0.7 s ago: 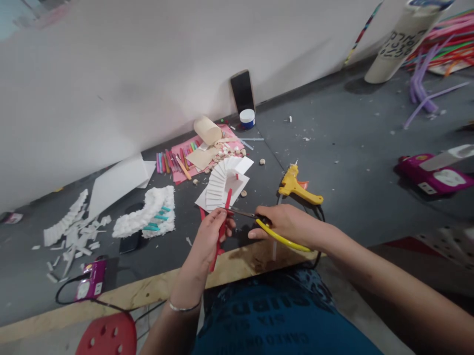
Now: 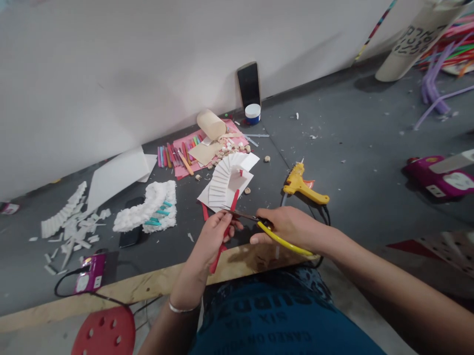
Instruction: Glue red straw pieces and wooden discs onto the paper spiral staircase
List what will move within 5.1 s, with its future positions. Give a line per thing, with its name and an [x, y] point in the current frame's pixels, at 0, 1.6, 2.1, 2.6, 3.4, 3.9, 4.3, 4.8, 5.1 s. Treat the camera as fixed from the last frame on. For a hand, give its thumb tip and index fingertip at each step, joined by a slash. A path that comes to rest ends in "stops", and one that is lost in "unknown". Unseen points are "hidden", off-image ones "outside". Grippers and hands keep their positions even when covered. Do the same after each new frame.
scissors with yellow and red handles: [270, 228] [199, 145] [301, 156] [302, 156] [295, 155] [313, 140] [330, 151] [333, 154] [333, 154]
long red straw: [221, 244] [171, 171] stops
short red straw piece: [236, 199] [114, 90] [249, 223] [229, 214] [254, 227] [272, 236] [260, 239] [212, 207] [208, 198]
left hand: [235, 212]/[237, 219] [125, 90]/[139, 104] [246, 225]/[250, 225] [226, 217]/[230, 214] [214, 217]/[217, 215] [266, 239]/[271, 237] [255, 244]/[260, 241] [206, 213]/[209, 210] [207, 200]/[208, 198]
right hand: [248, 236]/[263, 228] [193, 153]/[206, 140] [297, 158]/[301, 149] [263, 170]/[264, 175] [296, 153]/[300, 153] [316, 147]/[325, 146] [337, 157]/[341, 155] [221, 208]/[214, 206] [208, 205]/[208, 204]

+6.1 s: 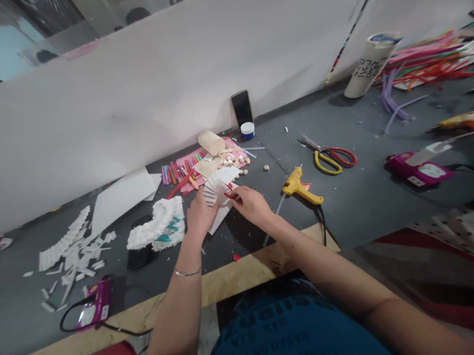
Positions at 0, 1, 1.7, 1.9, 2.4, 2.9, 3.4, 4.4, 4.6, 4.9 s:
scissors with yellow and red handles: [326, 156] [326, 156] [326, 156] [326, 156] [326, 156] [326, 156] [326, 156] [341, 210] [345, 226] [294, 266]
white paper spiral staircase: [218, 191] [228, 194] [231, 197] [232, 196] [232, 196] [229, 202] stops
short red straw piece: [230, 195] [234, 198] [234, 202] [235, 201] [234, 202] [232, 202] [241, 221] [229, 263] [230, 252] [235, 249]
right hand: [235, 201]/[231, 200] [235, 201]/[232, 200] [236, 203]/[234, 202] [237, 203]/[234, 202] [236, 202]/[234, 202] [231, 207]/[231, 208] [241, 226]/[242, 231] unknown

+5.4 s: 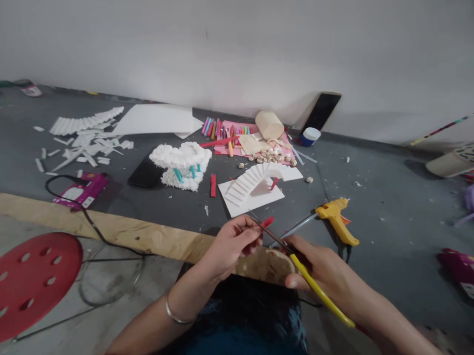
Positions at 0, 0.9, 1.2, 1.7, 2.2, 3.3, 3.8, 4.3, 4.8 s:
scissors with yellow and red handles: [298, 261] [327, 253] [338, 249] [339, 252] [338, 250] [392, 200] stops
white paper spiral staircase: [253, 186] [253, 186] [253, 186] [253, 186] [253, 186] [253, 186] [253, 186] [253, 186] [257, 175]
short red straw piece: [267, 223] [287, 208] [290, 208] [292, 208] [289, 212] [257, 184] [253, 184] [261, 188] [268, 185]
left hand: [267, 226]/[258, 233] [285, 211]/[275, 216] [288, 211]/[278, 217] [291, 213]/[278, 218] [295, 213]/[280, 217] [261, 183]/[254, 180] [257, 187]/[253, 185] [266, 191]/[263, 190] [251, 187]/[248, 164]

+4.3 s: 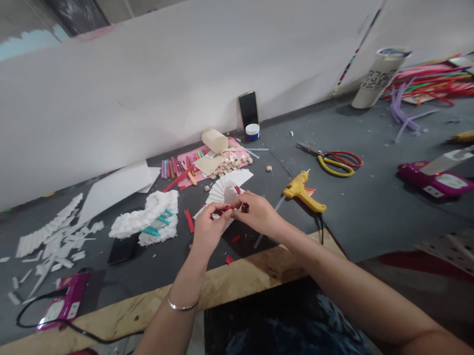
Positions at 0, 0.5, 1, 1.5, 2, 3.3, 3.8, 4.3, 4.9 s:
scissors with yellow and red handles: [332, 160] [332, 160] [332, 160] [332, 160] [332, 160] [327, 160] [334, 170] [348, 189] [289, 254]
white paper spiral staircase: [226, 191] [226, 193] [227, 193] [228, 192] [228, 193] [226, 202] stops
short red straw piece: [227, 208] [236, 199] [234, 197] [234, 197] [234, 198] [236, 236] [235, 238] [236, 224] [245, 230]
left hand: [231, 209]/[230, 208] [225, 207]/[212, 189] [223, 205]/[211, 187] [224, 205]/[211, 188] [225, 205]/[212, 189] [233, 235]/[232, 236] [232, 237]/[231, 238] [234, 226]/[231, 229] [242, 234]/[236, 240]
right hand: [231, 212]/[233, 212] [236, 204]/[235, 205] [235, 200]/[237, 201] [234, 199]/[236, 199] [236, 200]/[236, 200] [332, 176]/[338, 167] unknown

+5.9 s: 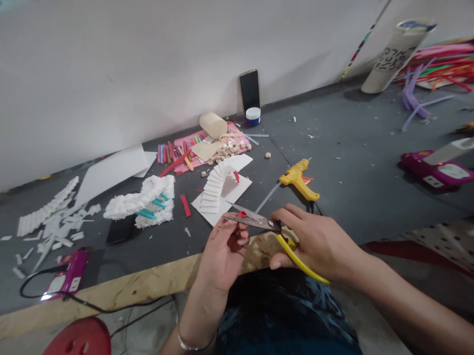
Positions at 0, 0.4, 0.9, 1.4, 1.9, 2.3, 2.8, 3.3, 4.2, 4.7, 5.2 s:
scissors with yellow and red handles: [281, 237] [282, 237] [286, 238] [320, 161] [319, 156] stops
white paper spiral staircase: [221, 188] [221, 188] [221, 188] [221, 188] [221, 188] [221, 188] [224, 178] [224, 178] [224, 178] [223, 178] [210, 173]
short red straw piece: [241, 215] [242, 214] [245, 215] [241, 214] [230, 207] [229, 196] [231, 183] [230, 182] [229, 184] [238, 188] hidden
left hand: [240, 219]/[235, 223] [242, 218]/[235, 221] [243, 216]/[238, 223] [243, 214]/[237, 214] [225, 211]/[228, 209] [222, 198]/[222, 195] [221, 193]/[211, 174] [221, 192]/[209, 174] [221, 193]/[210, 175] [220, 193]/[207, 172] unknown
right hand: [267, 252]/[274, 226] [264, 251]/[274, 228] [266, 248]/[286, 240] [309, 163]/[317, 154] [284, 169]/[279, 162] [232, 198]/[231, 198] [233, 185]/[229, 186] [230, 184]/[230, 184] [229, 184]/[228, 184] [236, 187]/[233, 186] [219, 254]/[209, 228]

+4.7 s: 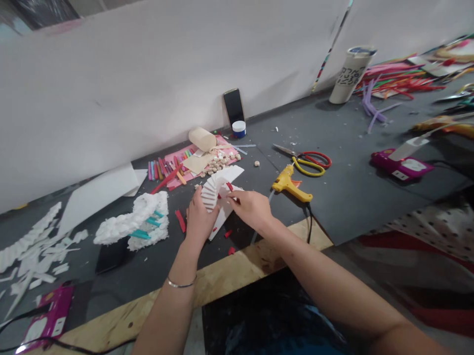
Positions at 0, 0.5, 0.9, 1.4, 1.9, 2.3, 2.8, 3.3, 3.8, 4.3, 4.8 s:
white paper spiral staircase: [217, 190] [205, 186] [195, 183] [205, 187] [209, 198] [205, 202] stops
flat red straw piece: [181, 221] [181, 221] [181, 221] [181, 221] [181, 221] [181, 221] [181, 221] [181, 224] [184, 240] [217, 232] [219, 230]
right hand: [231, 197]/[228, 197] [221, 268]/[208, 242] [216, 237]/[209, 222] [216, 214]/[215, 215] [222, 215]/[220, 216] [214, 228]/[216, 229] [251, 181]/[246, 180] [241, 195]/[237, 196] [240, 193]/[233, 194] [252, 168]/[247, 167] [250, 192]/[250, 195]

